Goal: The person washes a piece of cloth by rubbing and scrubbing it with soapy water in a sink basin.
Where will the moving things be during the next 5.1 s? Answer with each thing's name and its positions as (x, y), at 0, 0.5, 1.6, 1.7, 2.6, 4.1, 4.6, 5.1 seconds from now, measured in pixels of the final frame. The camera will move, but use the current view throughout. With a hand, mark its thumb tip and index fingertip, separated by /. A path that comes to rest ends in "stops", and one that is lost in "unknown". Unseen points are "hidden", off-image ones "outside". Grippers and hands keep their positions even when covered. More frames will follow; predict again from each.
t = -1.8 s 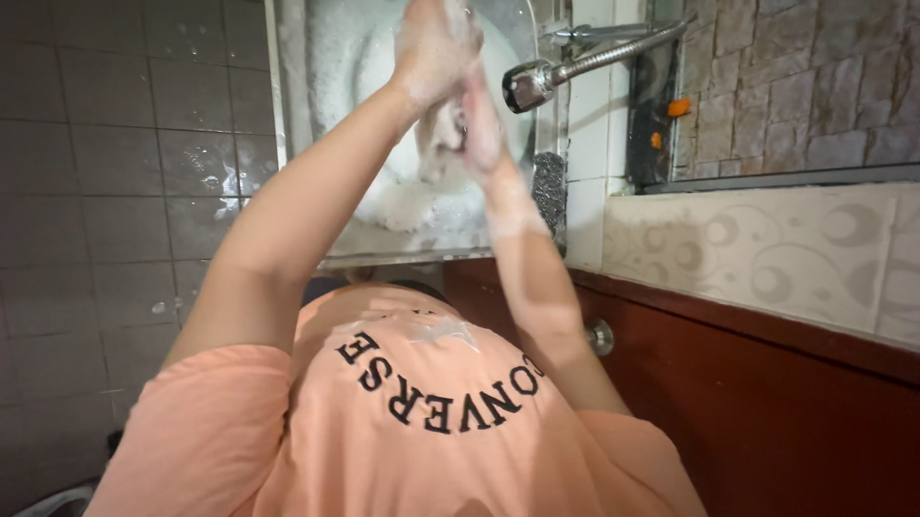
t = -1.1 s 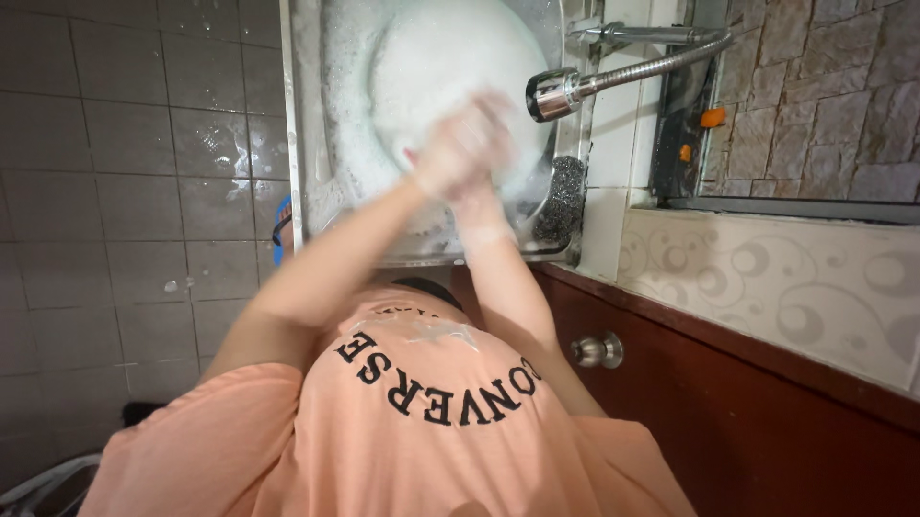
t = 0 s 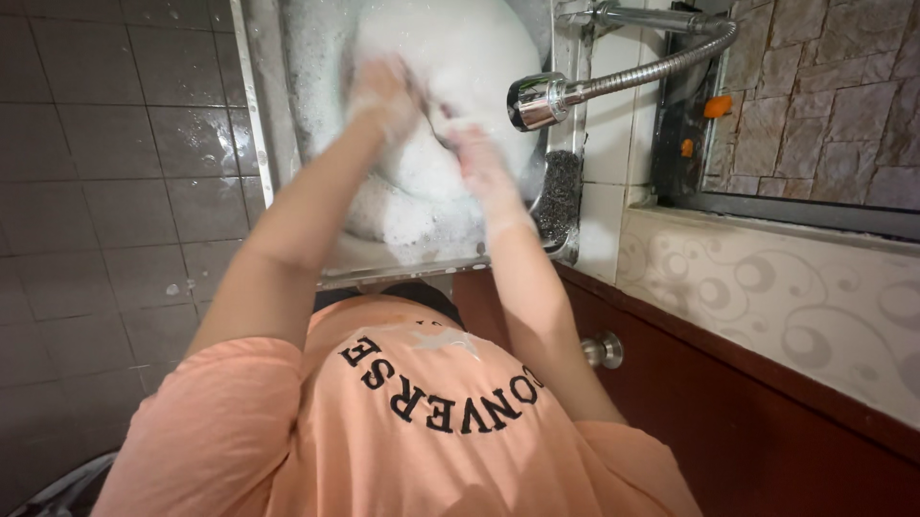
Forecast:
off-white soapy cloth: (436, 118) (457, 133) (453, 146) (466, 136) (468, 147) (465, 127) (438, 139) (434, 104)
left hand: (421, 88)/(401, 83) (469, 134)/(465, 121) (437, 128)/(431, 126) (472, 147)/(468, 139) (492, 156)/(490, 144) (484, 124)/(478, 90) (435, 73)/(417, 67) (421, 121)/(413, 64)
right hand: (465, 124)/(457, 112) (473, 124)/(461, 109) (489, 127)/(479, 118) (484, 124)/(472, 112) (479, 126)/(456, 122) (492, 120)/(463, 102) (464, 123)/(443, 115) (443, 140)/(422, 85)

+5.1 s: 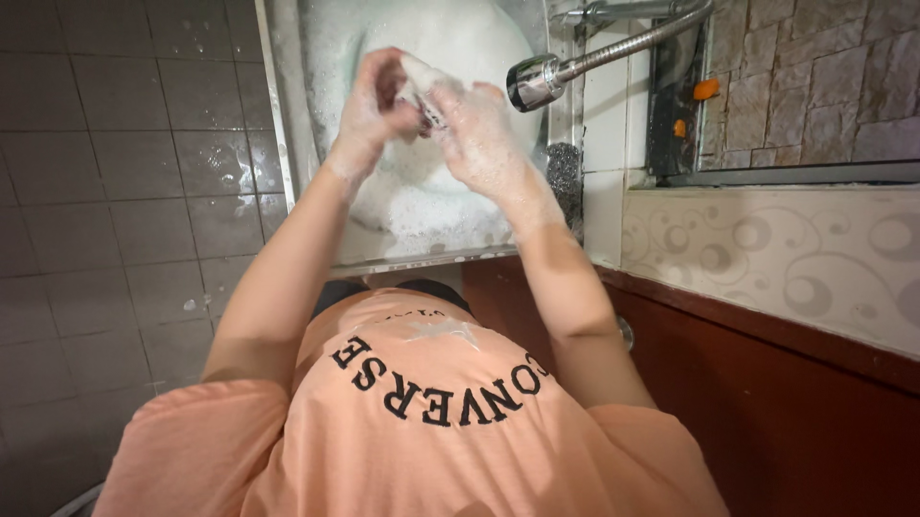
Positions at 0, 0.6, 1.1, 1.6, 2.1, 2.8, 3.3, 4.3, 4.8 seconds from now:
off-white soapy cloth: (425, 95) (425, 114) (435, 136) (430, 101) (446, 134) (462, 144) (431, 120) (437, 139) (448, 133)
left hand: (414, 111)/(405, 62) (437, 62)/(432, 69) (464, 78)/(454, 84) (390, 96)/(399, 72) (472, 139)/(471, 123) (471, 138)/(472, 122) (402, 69)/(381, 49) (454, 99)/(450, 94) (475, 144)/(470, 140)
right hand: (435, 128)/(413, 76) (424, 151)/(425, 132) (422, 160)/(430, 152) (478, 100)/(459, 92) (455, 124)/(441, 105) (465, 117)/(440, 98) (466, 128)/(452, 118) (453, 116)/(428, 106) (445, 108)/(430, 87)

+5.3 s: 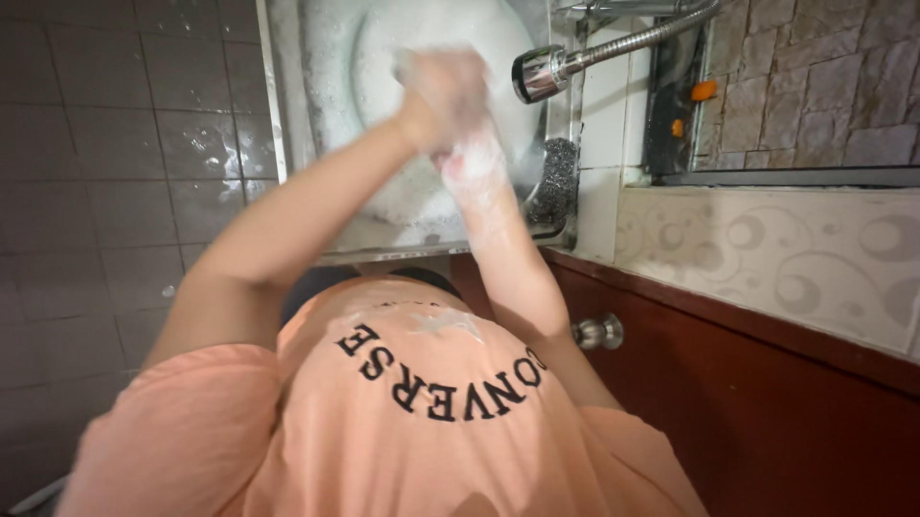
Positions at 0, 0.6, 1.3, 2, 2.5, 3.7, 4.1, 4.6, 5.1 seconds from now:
off-white soapy cloth: (438, 93) (436, 95) (443, 98) (437, 103) (437, 92) (421, 124) (427, 118) (403, 79) (420, 92)
left hand: (457, 108)/(454, 110) (465, 102)/(461, 93) (448, 79)/(437, 73) (458, 83)/(451, 72) (461, 93)/(456, 82) (383, 90)/(383, 85) (440, 95)/(446, 74) (391, 56)/(382, 38) (391, 98)/(393, 56)
right hand: (449, 97)/(436, 71) (443, 94)/(431, 63) (435, 96)/(440, 64) (449, 88)/(439, 58) (459, 99)/(435, 70) (535, 146)/(521, 111) (487, 108)/(472, 111) (453, 111)/(438, 100) (419, 98)/(415, 96)

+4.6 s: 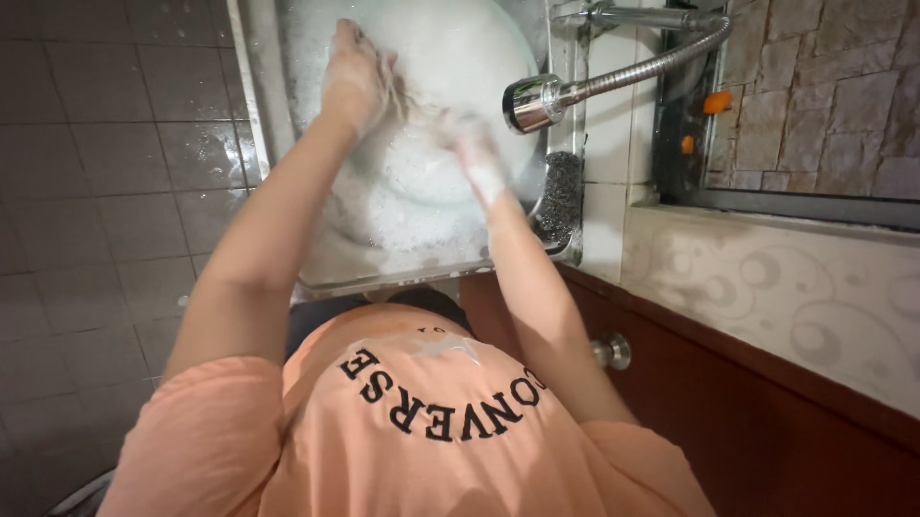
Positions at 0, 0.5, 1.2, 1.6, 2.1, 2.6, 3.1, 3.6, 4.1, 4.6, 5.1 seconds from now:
off-white soapy cloth: (410, 103) (427, 117) (454, 138) (462, 160) (455, 155) (447, 161) (431, 174) (448, 148) (422, 120) (405, 125) (455, 158)
left hand: (398, 82)/(389, 64) (398, 124)/(400, 82) (451, 165)/(457, 114) (507, 205)/(506, 182) (490, 169)/(485, 161) (449, 124)/(447, 123) (427, 164)/(436, 156) (416, 169)/(417, 164) (474, 135)/(468, 111) (456, 131)/(449, 119) (445, 153)/(453, 141)
right hand: (461, 133)/(446, 122) (427, 117)/(423, 114) (441, 162)/(450, 130) (482, 144)/(460, 133) (483, 136)/(462, 116) (461, 130)/(457, 118) (457, 146)/(458, 132) (509, 129)/(494, 139) (461, 117)/(441, 107) (463, 140)/(456, 121) (517, 98)/(474, 123)

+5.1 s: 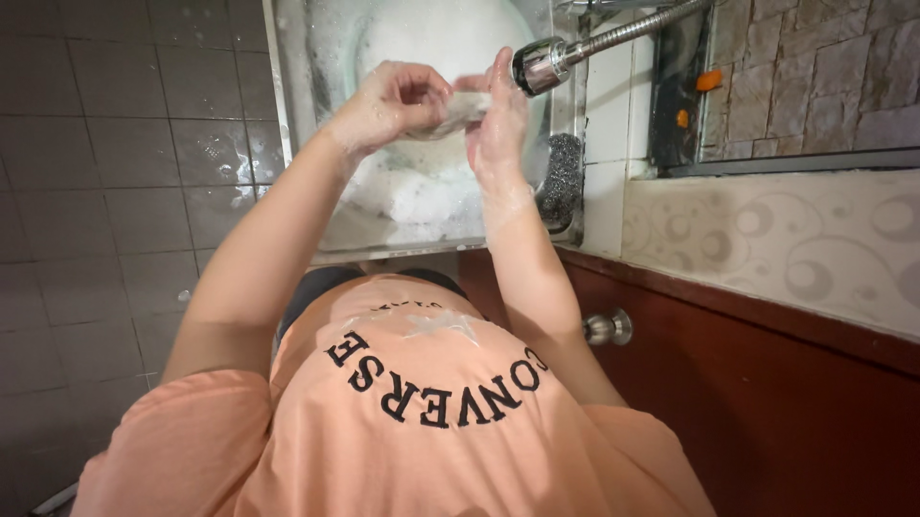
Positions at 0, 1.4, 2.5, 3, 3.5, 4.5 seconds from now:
off-white soapy cloth: (451, 115) (457, 68) (416, 68) (410, 120) (425, 131) (429, 110)
left hand: (442, 109)/(449, 98) (436, 67)/(432, 64) (462, 117)/(456, 107) (461, 114)/(460, 110) (459, 94)/(455, 87) (426, 41)/(408, 62)
right hand: (508, 54)/(469, 82) (502, 54)/(495, 29) (451, 95)/(431, 89) (446, 92)/(433, 91) (448, 100)/(431, 89) (473, 100)/(448, 100)

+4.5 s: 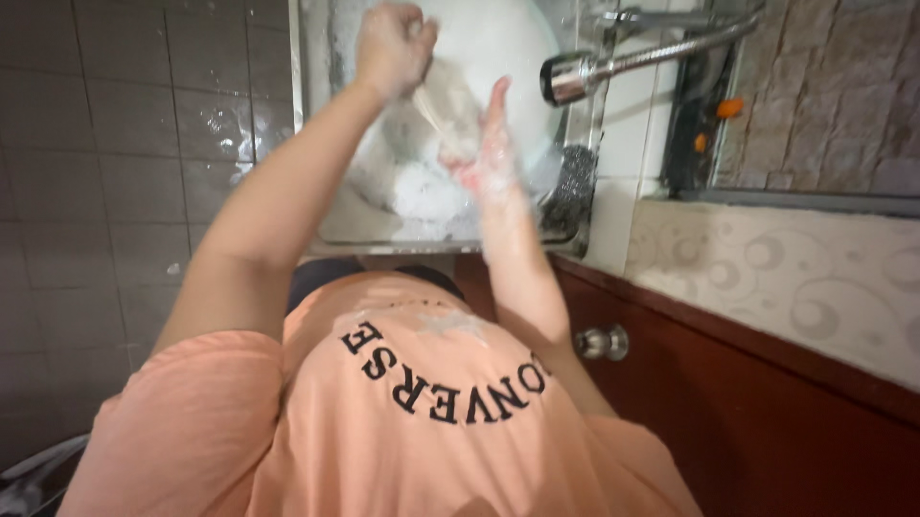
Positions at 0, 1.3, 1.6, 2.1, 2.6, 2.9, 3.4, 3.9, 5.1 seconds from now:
off-white soapy cloth: (443, 103) (445, 96) (439, 95) (430, 97) (438, 132) (456, 115) (470, 143) (454, 131) (449, 151)
left hand: (446, 33)/(425, 53) (457, 81)/(444, 82) (451, 81)/(443, 83) (465, 115)/(465, 113) (472, 111)/(470, 104) (472, 115)/(472, 104) (416, 144)/(425, 120) (483, 135)/(490, 118) (473, 142)/(471, 136)
right hand: (488, 97)/(463, 95) (459, 98)/(436, 85) (458, 105)/(440, 86) (472, 101)/(451, 91) (460, 126)/(446, 107) (470, 123)/(452, 117) (546, 105)/(524, 156) (492, 100)/(457, 82) (448, 127)/(436, 107)

